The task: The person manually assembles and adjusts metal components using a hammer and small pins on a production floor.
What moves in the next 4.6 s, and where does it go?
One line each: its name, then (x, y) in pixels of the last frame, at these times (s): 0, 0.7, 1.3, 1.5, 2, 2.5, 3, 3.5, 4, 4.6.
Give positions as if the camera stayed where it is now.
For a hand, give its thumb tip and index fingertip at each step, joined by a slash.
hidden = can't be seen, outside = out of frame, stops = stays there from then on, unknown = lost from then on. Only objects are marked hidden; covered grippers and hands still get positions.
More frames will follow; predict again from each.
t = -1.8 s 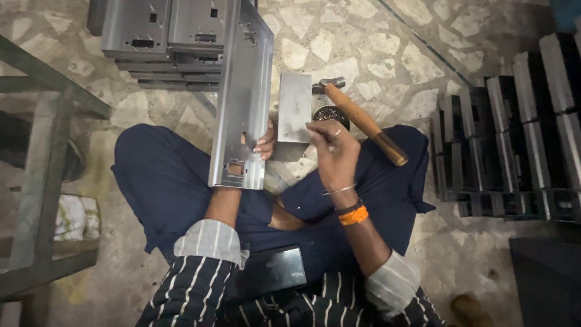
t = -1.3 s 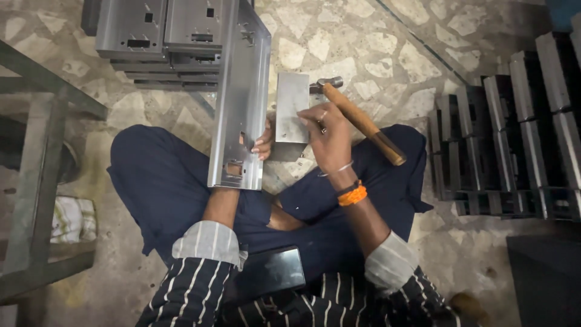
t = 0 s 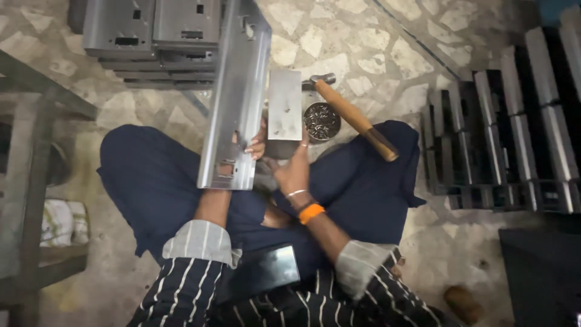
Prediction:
long silver sheet-metal panel with cutouts: (235, 91) (241, 92) (269, 86) (282, 89) (289, 94) (288, 96) (288, 96) (289, 96) stops
left hand: (237, 131)/(261, 125) (238, 130)/(258, 133) (243, 101)/(255, 113) (259, 102)/(258, 93) (265, 105)/(259, 94) (271, 111)/(261, 95) (270, 109)/(259, 95) (271, 110)/(264, 96) stops
right hand: (265, 160)/(304, 125) (269, 146)/(304, 125) (302, 156)/(312, 135) (309, 155)/(313, 137) (311, 155)/(314, 139) stops

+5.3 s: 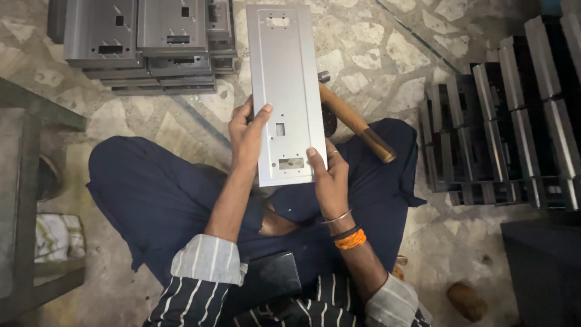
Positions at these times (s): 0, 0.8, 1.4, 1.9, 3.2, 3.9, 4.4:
hammer with wooden handle: (350, 117) (352, 121) (359, 105) (479, 68) (319, 175) (323, 171) (315, 176)
right hand: (310, 150)/(311, 136) (339, 110)/(341, 101) (345, 124)/(352, 118) (424, 109)/(446, 102) (311, 184)/(327, 179) (313, 178)/(333, 175) (308, 185)/(323, 179)

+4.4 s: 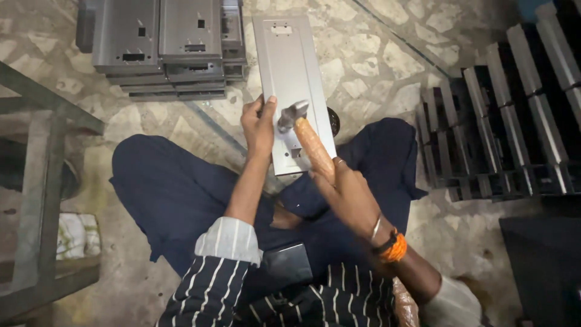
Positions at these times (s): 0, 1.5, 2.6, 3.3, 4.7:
long silver sheet-metal panel with cutouts: (290, 93) (261, 48) outside outside outside
hammer with wooden handle: (322, 163) hidden hidden hidden (352, 114)
left hand: (273, 101)/(268, 96) (254, 87)/(256, 76) (169, 54)/(177, 44) outside (301, 85)/(292, 66)
right hand: (315, 175)/(329, 170) (311, 63)/(303, 70) outside outside (331, 94)/(331, 82)

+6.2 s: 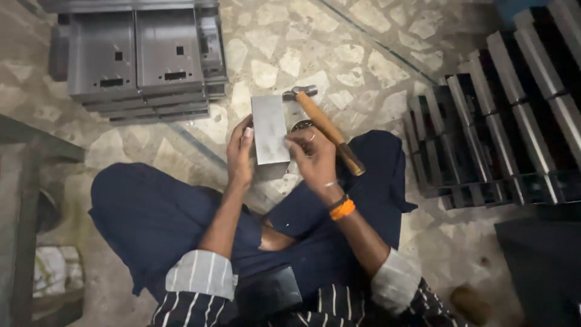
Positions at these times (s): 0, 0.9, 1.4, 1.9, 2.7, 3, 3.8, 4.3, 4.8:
long silver sheet-metal panel with cutouts: hidden hidden hidden outside outside outside outside outside (362, 59)
left hand: (247, 131)/(250, 117) (251, 135)/(250, 120) (250, 133)/(246, 119) (380, 93)/(390, 58) outside outside (518, 25)/(554, 21) (356, 80)/(353, 71) (306, 95)/(304, 79)
right hand: (290, 143)/(289, 139) (284, 161)/(284, 144) (287, 166)/(288, 145) (422, 128)/(436, 108) outside outside outside (442, 128)/(446, 102) (361, 131)/(356, 108)

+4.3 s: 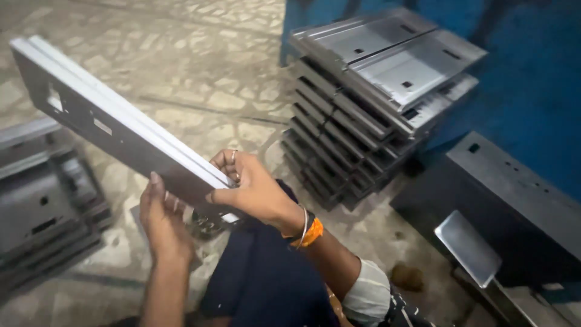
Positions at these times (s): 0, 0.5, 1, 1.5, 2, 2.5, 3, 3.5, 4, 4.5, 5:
long silver sheet-metal panel with cutouts: (123, 127) (110, 177) (113, 176) (112, 199) (113, 206) stops
left hand: (155, 180)/(161, 171) (115, 208)/(119, 193) (114, 204)/(119, 193) (123, 224)/(126, 215) (129, 232)/(124, 223) (129, 231)/(127, 222) (130, 232)/(127, 223) (130, 232)/(127, 223) (132, 233)/(126, 223) (135, 234)/(127, 224) (141, 237)/(135, 228)
right hand: (214, 195)/(210, 176) (183, 214)/(181, 196) (179, 200)/(174, 187) (170, 253)/(177, 207) (167, 261)/(177, 214) (169, 260)/(179, 213) (168, 260)/(178, 213) (168, 261)/(178, 214) (168, 261)/(179, 214) (175, 253)/(181, 216) (222, 210)/(220, 200)

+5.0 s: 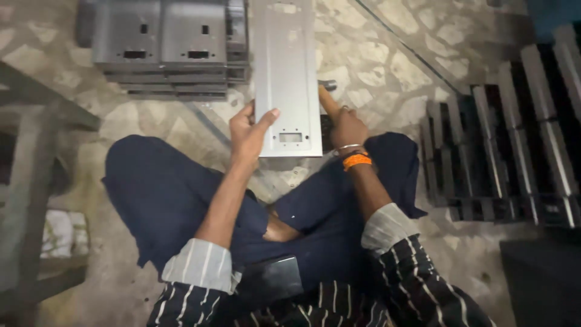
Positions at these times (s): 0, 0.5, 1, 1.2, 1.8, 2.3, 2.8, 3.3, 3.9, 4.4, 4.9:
long silver sheet-metal panel with cutouts: (286, 73) (283, 73) (282, 70) (284, 74) (281, 74) (284, 75) (288, 76) (286, 77) (288, 72) (287, 79) (296, 65)
hammer with wooden handle: (346, 124) (359, 115) (357, 190) (355, 191) (347, 192) (355, 187) (388, 177) (434, 153) (363, 141) (353, 114) (368, 109)
right hand: (338, 124)/(342, 114) (348, 125)/(363, 111) (338, 188)/(341, 179) (331, 190)/(340, 188) (333, 194)/(334, 184) (349, 182)/(356, 171) (356, 173)/(365, 157) (397, 156)/(400, 150) (344, 128)/(349, 127) (346, 121)/(347, 107) (314, 107)/(317, 89)

